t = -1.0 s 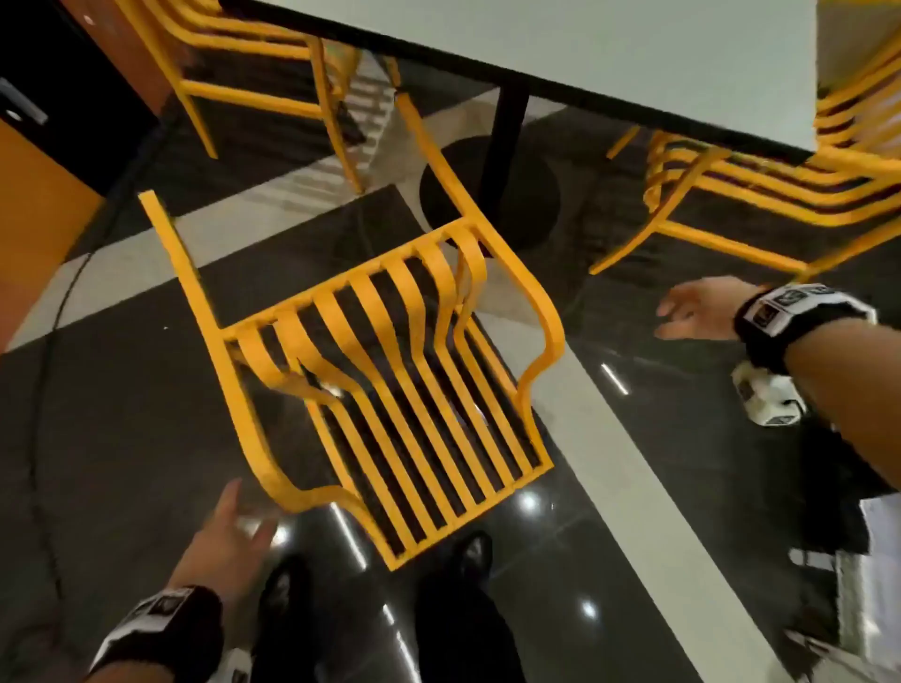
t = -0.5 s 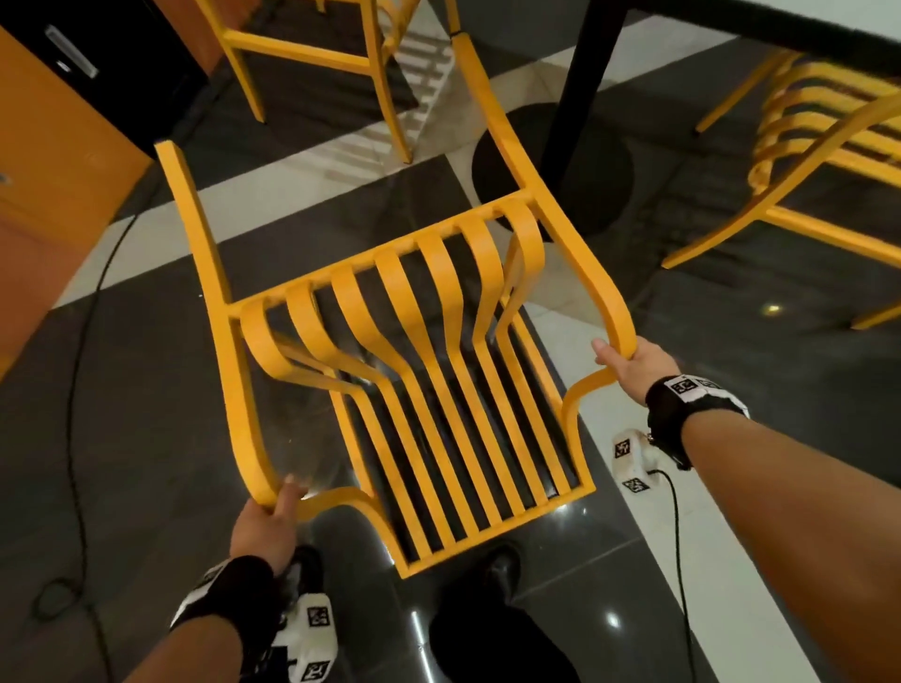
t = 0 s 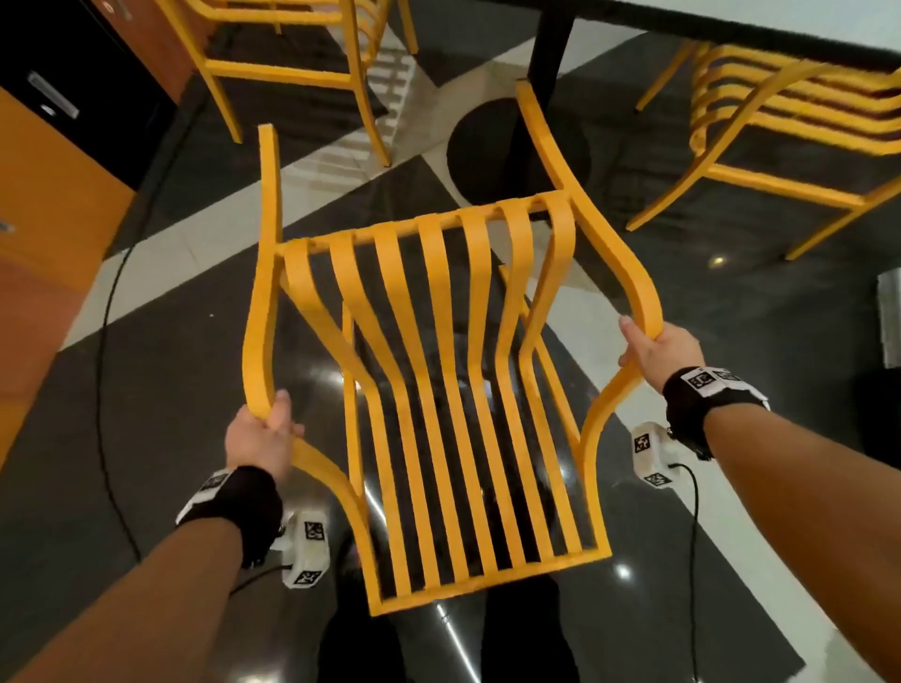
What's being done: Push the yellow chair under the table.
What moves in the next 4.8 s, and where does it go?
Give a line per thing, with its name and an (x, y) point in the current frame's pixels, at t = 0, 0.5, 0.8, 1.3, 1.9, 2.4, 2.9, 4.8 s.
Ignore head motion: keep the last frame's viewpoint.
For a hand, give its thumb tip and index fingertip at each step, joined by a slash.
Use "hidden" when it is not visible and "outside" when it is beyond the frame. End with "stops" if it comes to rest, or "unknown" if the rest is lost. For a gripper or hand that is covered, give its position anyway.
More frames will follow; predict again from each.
yellow slatted armchair: (439, 363) (392, 455) (394, 436) (406, 423) (394, 343) (424, 254) (512, 179) (489, 230)
left hand: (280, 391)/(285, 415) (222, 304)/(209, 271) (283, 503)/(276, 480) (271, 594)/(260, 612) (310, 448)/(302, 404) (287, 332)/(294, 302) (321, 213)/(348, 204) unknown
right hand: (624, 315)/(621, 352) (656, 338)/(652, 390) (662, 290)/(666, 335) (662, 232)/(694, 277) (525, 614)/(571, 539) (578, 454)/(595, 431) (663, 326)/(654, 318) unknown

